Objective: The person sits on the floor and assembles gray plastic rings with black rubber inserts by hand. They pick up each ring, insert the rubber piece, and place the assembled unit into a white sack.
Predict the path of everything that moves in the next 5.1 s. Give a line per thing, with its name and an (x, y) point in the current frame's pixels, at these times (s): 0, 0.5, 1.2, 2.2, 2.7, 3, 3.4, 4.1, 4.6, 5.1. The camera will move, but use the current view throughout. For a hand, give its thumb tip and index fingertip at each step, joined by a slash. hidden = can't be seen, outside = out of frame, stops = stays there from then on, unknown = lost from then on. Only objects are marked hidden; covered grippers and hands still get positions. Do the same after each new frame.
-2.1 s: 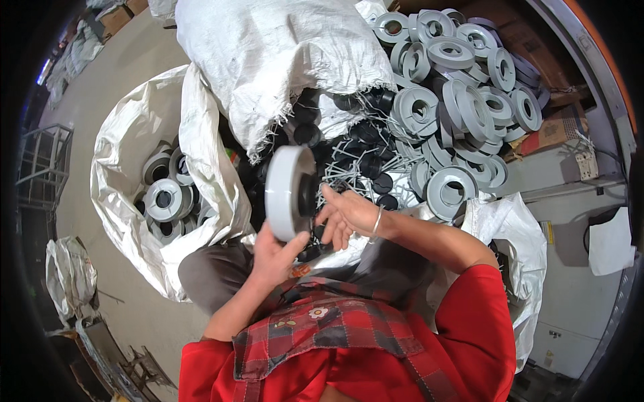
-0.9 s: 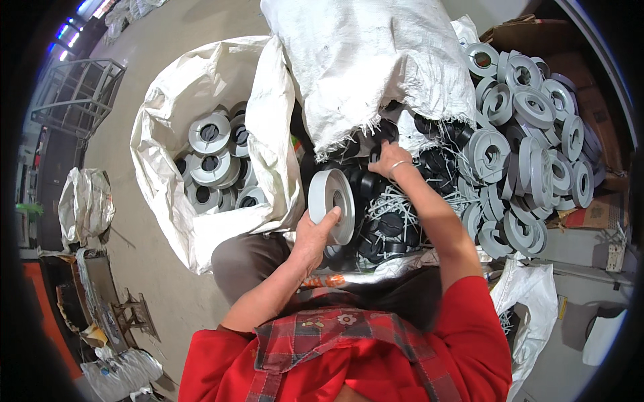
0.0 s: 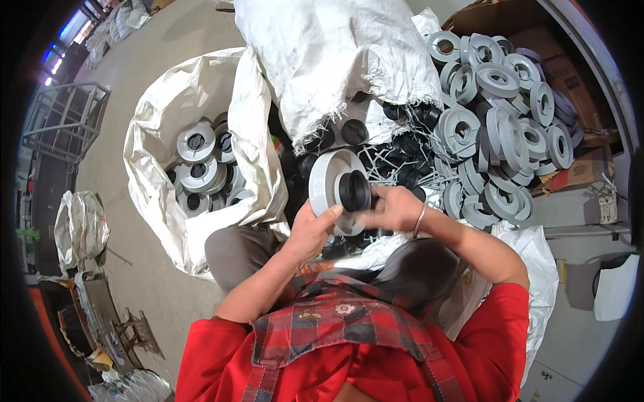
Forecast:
gray plastic ring: (339, 191) (203, 150) (222, 171) stops
black rubber insert: (354, 191) (203, 154) (223, 170) stops
gray plastic ring: hidden hidden (376, 178) (369, 170) (369, 147) (314, 104) (209, 140) stops
black rubber insert: hidden hidden hidden (382, 170) (383, 153) (306, 104) (209, 139) stops
gray plastic ring: hidden hidden hidden hidden hidden hidden hidden (332, 177) (315, 194) (315, 198)
left hand: (342, 209)/(341, 196) (233, 175)/(180, 154) (337, 194)/(338, 197) (340, 184)/(347, 193) (354, 206)/(339, 169) (307, 181)/(255, 150) (341, 176)/(328, 150) (339, 188)/(339, 186) (316, 184)/(313, 186) (317, 191)/(313, 189)
right hand: (357, 211)/(368, 205) (450, 121)/(477, 103) (371, 182)/(368, 178) (370, 210)/(349, 184) (363, 185)/(360, 161) (386, 175)/(381, 159) (417, 165)/(418, 152) (390, 179)/(387, 166) (384, 156)/(387, 146) (353, 201)/(362, 189)

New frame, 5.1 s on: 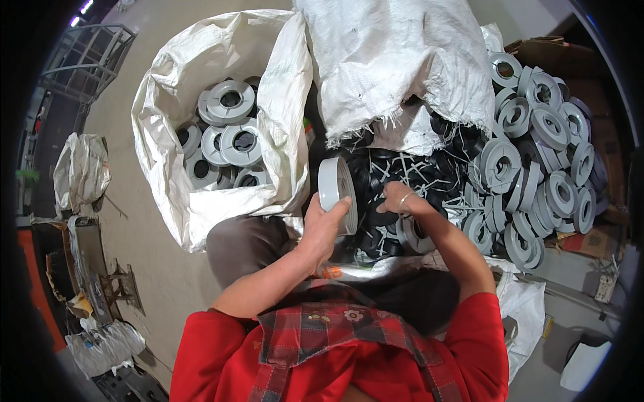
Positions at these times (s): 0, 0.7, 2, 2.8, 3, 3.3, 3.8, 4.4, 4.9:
gray plastic ring: (337, 196) (370, 205) (192, 128) (203, 146) stops
black rubber insert: (381, 209) (384, 211) (192, 130) (204, 146) stops
gray plastic ring: (416, 232) hidden (415, 222) (327, 201) (340, 204) (358, 210) (366, 226) (377, 230) (383, 213)
black rubber insert: hidden hidden hidden (346, 161) (375, 180) (375, 212) (379, 234) (392, 234) (396, 222)
left hand: (346, 198)/(341, 192) (361, 217)/(371, 213) (324, 212)/(307, 167) (338, 199)/(330, 195) (339, 200)/(344, 193) (349, 209)/(357, 204) (354, 211)/(360, 214) (367, 218)/(376, 218) (382, 246)/(376, 213)
right hand: (376, 208)/(387, 196) (388, 244)/(389, 205) (420, 229)/(431, 227) (351, 176)/(352, 147) (371, 191)/(386, 165) (382, 228)/(383, 187) (388, 238)/(374, 217) (391, 250)/(388, 210) (404, 217)/(382, 240)

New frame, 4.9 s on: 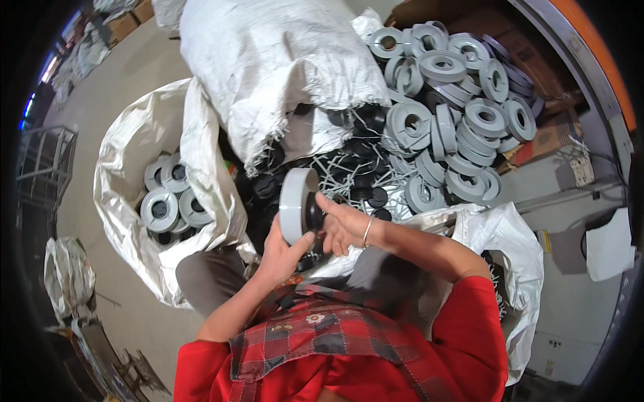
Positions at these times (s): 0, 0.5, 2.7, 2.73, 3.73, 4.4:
gray plastic ring: (299, 206) (164, 186) (152, 215) stops
black rubber insert: (315, 210) (164, 185) (148, 217) (148, 217) (148, 217) hidden
gray plastic ring: (446, 129) (446, 122) (264, 224) (263, 226) (263, 218) (141, 196)
black rubber insert: hidden hidden (285, 219) (284, 221) (283, 218) (142, 194)
left hand: (307, 233)/(294, 209) (224, 191)/(198, 167) (259, 215)/(273, 211) (259, 215)/(274, 212) (273, 238)/(274, 224) (263, 218)/(253, 212)
right hand: (318, 203)/(316, 233) (432, 132)/(456, 127) (298, 235)/(281, 199) (300, 236)/(279, 203) (283, 195)/(289, 211) (320, 212)/(324, 195)

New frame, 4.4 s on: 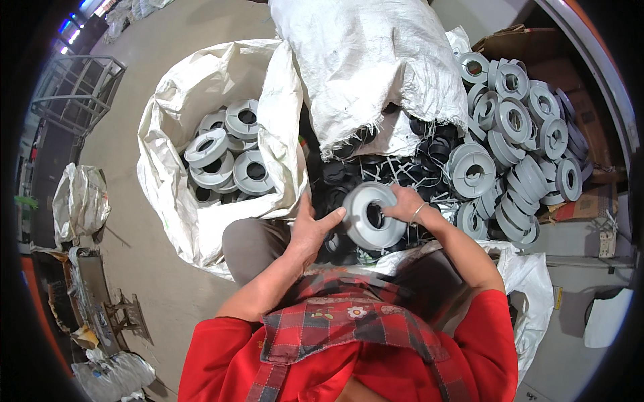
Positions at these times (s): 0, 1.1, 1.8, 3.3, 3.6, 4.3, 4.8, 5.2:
black rubber insert: (205, 146) (218, 152) (218, 152) hidden hidden hidden hidden hidden
gray plastic ring: (374, 215) (354, 209) (356, 202) (220, 149) (220, 149) (220, 149) hidden hidden
black rubber insert: hidden (368, 205) (364, 203) (220, 148) (220, 148) (220, 148) hidden hidden
gray plastic ring: hidden hidden hidden (345, 202) (360, 202) (256, 148) (210, 135) (210, 135)
black rubber insert: hidden hidden hidden (380, 183) (374, 203) (278, 162) (208, 134) (208, 134)
gray plastic ring: hidden hidden hidden (461, 185) (461, 185) (461, 185) (443, 193) (370, 201)
left hand: (337, 207)/(321, 196) (344, 211)/(348, 205) (355, 218)/(355, 205) (350, 198)/(351, 195) (353, 205)/(359, 203) (301, 197)/(268, 171) (380, 247)/(397, 212) (377, 223)/(363, 213)
right hand: (382, 213)/(388, 197) (363, 226)/(375, 186) (366, 227)/(376, 199) (392, 201)/(397, 195) (379, 224)/(382, 180) (414, 188)/(429, 163) (451, 201)/(459, 195) (428, 164)/(436, 159)

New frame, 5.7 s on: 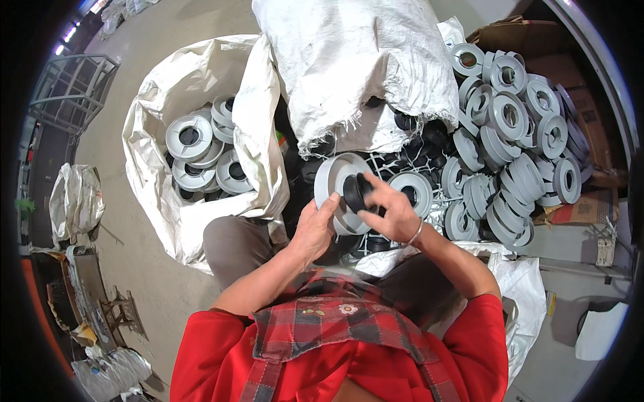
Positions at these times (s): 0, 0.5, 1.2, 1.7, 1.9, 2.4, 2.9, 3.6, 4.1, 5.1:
gray plastic ring: (343, 194) (344, 217) (317, 184) (161, 130) (161, 130) (161, 130) (161, 130) (161, 130) (161, 130) hidden
black rubber insert: (358, 193) (360, 217) (333, 189) (162, 130) (162, 130) (162, 130) (162, 130) (162, 130) (162, 130) hidden
gray plastic ring: (410, 194) (410, 194) (410, 194) (381, 202) (355, 218) (325, 200) (334, 202) (334, 201) (157, 152) (164, 136)
black rubber insert: hidden hidden hidden hidden hidden (414, 165) (351, 197) (350, 203) (158, 153) (163, 137)
left hand: (333, 194)/(342, 192) (331, 212)/(342, 213) (316, 226)/(301, 193) (330, 207)/(311, 187) (339, 214)/(342, 208) (330, 203)/(325, 197) (318, 210)/(329, 198) (329, 231)/(329, 220) (268, 190)/(239, 154) (343, 227)/(340, 210)
right hand: (364, 215)/(368, 194) (365, 242)/(352, 204) (357, 194)/(348, 215) (389, 201)/(395, 194) (393, 171)/(397, 172) (410, 188)/(403, 176) (353, 221)/(355, 202) (344, 201)/(349, 208) (384, 214)/(393, 187) (409, 221)/(418, 200)

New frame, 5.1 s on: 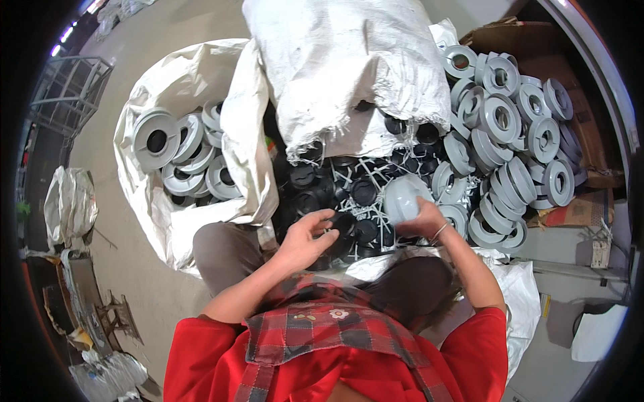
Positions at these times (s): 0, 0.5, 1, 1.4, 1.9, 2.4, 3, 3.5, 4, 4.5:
gray plastic ring: (406, 200) (295, 218) (294, 212) (317, 211) (319, 228) (312, 218) (301, 210) (167, 153) (174, 190) (174, 190)
black rubber insert: hidden hidden (331, 166) (333, 210) (331, 230) (322, 224) (317, 211) (164, 156) (174, 188) (174, 188)
gray plastic ring: hidden (323, 208) (323, 208) (323, 208) (323, 208) (323, 208) (323, 208) (332, 208) (291, 225) (281, 220)
left hand: (333, 233)/(330, 216) (295, 218)/(297, 216) (287, 209)/(293, 210) (298, 216)/(310, 210) (298, 224)/(312, 222) (290, 216)/(299, 216) (294, 231)/(298, 222) (213, 193)/(153, 164) (284, 224)/(290, 221) (284, 218)/(287, 213)
right hand: (400, 226)/(409, 204) (330, 151)/(334, 153) (328, 176)/(336, 167) (326, 233)/(329, 190) (336, 250)/(311, 223) (317, 244)/(306, 215) (315, 212)/(314, 228) (336, 206)/(356, 187) (320, 178)/(329, 186) (333, 182)/(342, 175)

